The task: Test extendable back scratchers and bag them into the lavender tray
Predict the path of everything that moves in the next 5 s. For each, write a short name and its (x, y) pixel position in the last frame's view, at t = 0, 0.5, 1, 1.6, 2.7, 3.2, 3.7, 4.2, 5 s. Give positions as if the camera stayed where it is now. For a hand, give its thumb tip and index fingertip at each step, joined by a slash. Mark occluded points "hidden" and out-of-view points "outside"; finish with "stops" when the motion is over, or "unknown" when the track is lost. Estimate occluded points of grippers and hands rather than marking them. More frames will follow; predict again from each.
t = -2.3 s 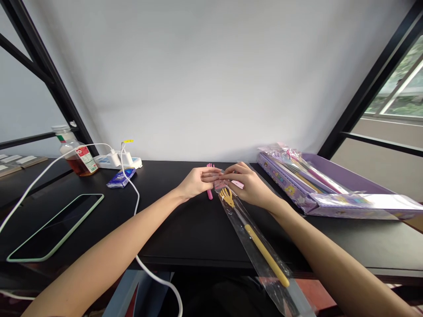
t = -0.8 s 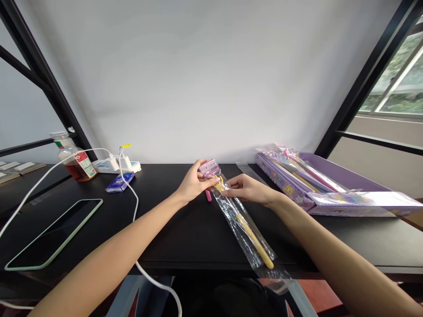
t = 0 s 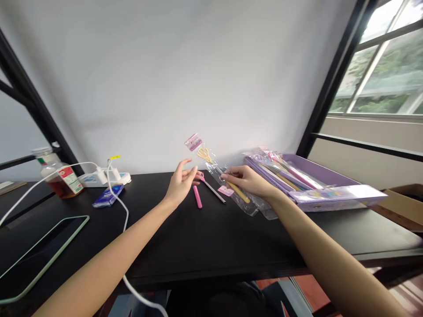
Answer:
yellow back scratcher in clear bag: (221, 176) (284, 153) (287, 170) hidden hidden hidden hidden hidden hidden
pink extendable back scratcher: (210, 187) (210, 187) (210, 187) (210, 187) (225, 165) (224, 167) (220, 171) (216, 177) (213, 183)
pink handle grip: (198, 196) (198, 196) (198, 196) (199, 197) (194, 184) (192, 183) (193, 185) (192, 181) (198, 185)
left hand: (199, 167)/(196, 161) (259, 183)/(263, 177) (273, 181)/(279, 173) (199, 189)/(196, 187) (203, 185)/(204, 189) (202, 183)/(201, 189) (204, 184)/(201, 191) (198, 182)/(197, 183) (203, 186)/(203, 191)
right hand: (221, 176)/(225, 186) (281, 154)/(280, 153) (310, 156)/(303, 148) (220, 176)/(219, 178) (214, 166)/(219, 167) (215, 169)/(217, 170) (206, 177)/(208, 177) (233, 153)/(234, 165) (218, 167)/(223, 182)

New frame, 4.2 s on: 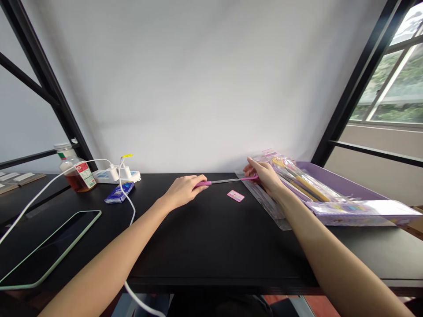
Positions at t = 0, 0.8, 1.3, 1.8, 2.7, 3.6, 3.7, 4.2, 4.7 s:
pink extendable back scratcher: (227, 180) (224, 186) (222, 191) (223, 189) (239, 171) (263, 168) (267, 168) (241, 167) (220, 173)
pink handle grip: (203, 184) (209, 188) (208, 194) (209, 193) hidden hidden hidden (164, 189) (166, 189)
left hand: (208, 185)/(206, 186) (213, 190)/(213, 195) (218, 194)/(204, 204) (224, 193)/(220, 200) (191, 184)/(186, 190) (201, 186)/(191, 194) (199, 187)/(191, 195) (205, 180)/(201, 188) (208, 180)/(201, 189)
right hand: (245, 157)/(246, 169) (230, 171)/(235, 187) (225, 182)/(235, 192) (222, 176)/(229, 188) (285, 149)/(291, 158) (296, 148)/(288, 160) (301, 150)/(292, 161) (246, 156)/(245, 163) (242, 161)/(243, 166)

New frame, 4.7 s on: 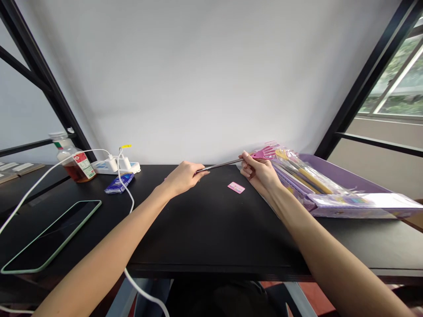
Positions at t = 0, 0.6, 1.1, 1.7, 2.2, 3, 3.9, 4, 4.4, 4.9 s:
pink extendable back scratcher: (221, 165) (211, 169) (218, 162) (254, 161) (233, 160) (208, 165) (242, 163) (242, 164) (220, 162) (213, 168)
pink handle grip: (166, 180) (171, 177) hidden hidden (159, 172) (157, 172) (160, 170) (160, 170) (162, 169) (181, 181)
left hand: (208, 171)/(201, 180) (212, 172)/(207, 180) (196, 176)/(189, 182) (173, 183)/(174, 185) (196, 167)/(190, 176) (197, 167)/(192, 177) (173, 179)/(171, 180) (174, 181)/(171, 183) (199, 167)/(194, 173) (218, 171)/(209, 180)
right hand: (244, 152)/(245, 158) (223, 164)/(224, 173) (267, 141)/(269, 154) (292, 146)/(290, 150) (246, 153)/(250, 156) (240, 159)/(247, 161) (307, 146)/(305, 154) (305, 146)/(300, 153) (250, 151)/(257, 159) (252, 149)/(239, 163)

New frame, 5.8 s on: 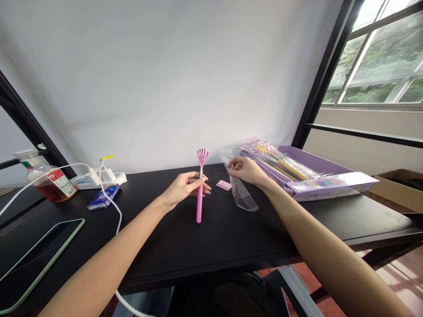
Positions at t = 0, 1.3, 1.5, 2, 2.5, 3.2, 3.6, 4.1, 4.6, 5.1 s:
pink extendable back scratcher: (201, 179) (198, 164) (197, 166) (220, 177) (219, 180) (215, 173) (210, 168) (200, 167) (198, 167) (187, 163)
pink handle grip: (200, 204) (211, 169) (213, 169) (239, 171) (235, 173) (234, 169) (222, 168) (215, 168) (209, 173) (203, 173)
clear plastic bag: (238, 180) (187, 178) (184, 175) (163, 158) (174, 169) (173, 178) (175, 174) (179, 163) (178, 157) (176, 157)
left hand: (208, 178)/(208, 181) (189, 165)/(190, 165) (184, 160)/(185, 164) (182, 167)/(184, 167) (191, 173)/(188, 167) (191, 172)/(192, 168) (191, 165)/(196, 157) (196, 167)/(207, 158) (196, 166)/(209, 162) (186, 159)/(199, 162)
right hand: (231, 173)/(229, 169) (211, 171)/(211, 170) (213, 169)/(212, 173) (230, 173)/(233, 178) (227, 175)/(231, 179) (226, 170)/(229, 173) (222, 168)/(227, 172) (214, 170)/(215, 164) (211, 174)/(218, 185) (211, 182)/(212, 182)

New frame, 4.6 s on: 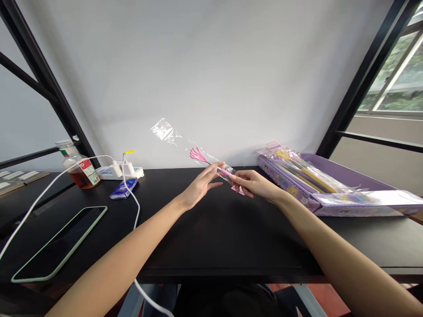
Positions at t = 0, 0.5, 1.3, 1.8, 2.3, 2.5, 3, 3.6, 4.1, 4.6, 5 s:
pink extendable back scratcher: (217, 168) (207, 164) (210, 165) (207, 162) (208, 166) (206, 166) (214, 169) (228, 186) (241, 216) (245, 221) (245, 221)
pink handle grip: (228, 175) (222, 174) (223, 178) (218, 176) (218, 178) (219, 179) (227, 186) (225, 208) (259, 234) (265, 239) (265, 239)
clear plastic bag: (200, 157) (197, 157) (213, 168) (211, 168) (210, 169) (205, 166) (211, 167) (226, 195) (250, 227) (253, 228) (257, 230)
left hand: (216, 167)/(229, 164) (206, 159)/(218, 164) (215, 164)/(230, 179) (227, 179)/(227, 179) (227, 180)/(226, 178) (229, 185)/(222, 178) (230, 191)/(221, 183) (229, 205)/(224, 196) (212, 182)/(208, 174) (208, 175)/(209, 176) (219, 183)/(215, 175)
right hand: (230, 176)/(236, 188) (229, 184)/(229, 185) (226, 191)/(243, 185) (226, 190)/(237, 185) (232, 191)/(232, 188) (231, 183)/(234, 181) (230, 184)/(231, 175) (227, 178)/(231, 183) (227, 211)/(225, 205) (237, 191)/(240, 183) (242, 197)/(243, 192)

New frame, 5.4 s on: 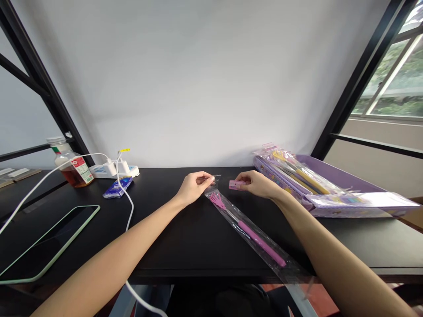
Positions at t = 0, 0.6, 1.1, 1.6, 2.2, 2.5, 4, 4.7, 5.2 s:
pink extendable back scratcher: (242, 225) (241, 225) (242, 225) (244, 228) (243, 229) (244, 231) (227, 164) (309, 166) hidden
pink handle grip: (262, 243) (262, 245) (262, 245) (264, 251) (262, 252) (264, 255) (240, 172) hidden hidden
clear plastic bag: (252, 233) (251, 232) (252, 234) (254, 237) (253, 241) (254, 243) (226, 164) (307, 167) hidden
small pink label card: (237, 185) (214, 181) (212, 185) (213, 184) (213, 188) (214, 187) (194, 138) hidden hidden
left hand: (217, 179)/(215, 182) (217, 174)/(222, 177) (215, 174)/(221, 177) (213, 175)/(218, 171) (209, 169)/(213, 166) (218, 188)/(215, 176) (222, 173)/(222, 172) (301, 187)/(295, 172) (285, 190)/(279, 175)
right hand: (235, 187)/(235, 185) (228, 178)/(221, 178) (227, 180)/(220, 180) (223, 181)/(216, 181) (222, 186)/(213, 183) (229, 178)/(227, 177) (234, 172)/(234, 175) (310, 171)/(308, 172) (302, 162)/(298, 161)

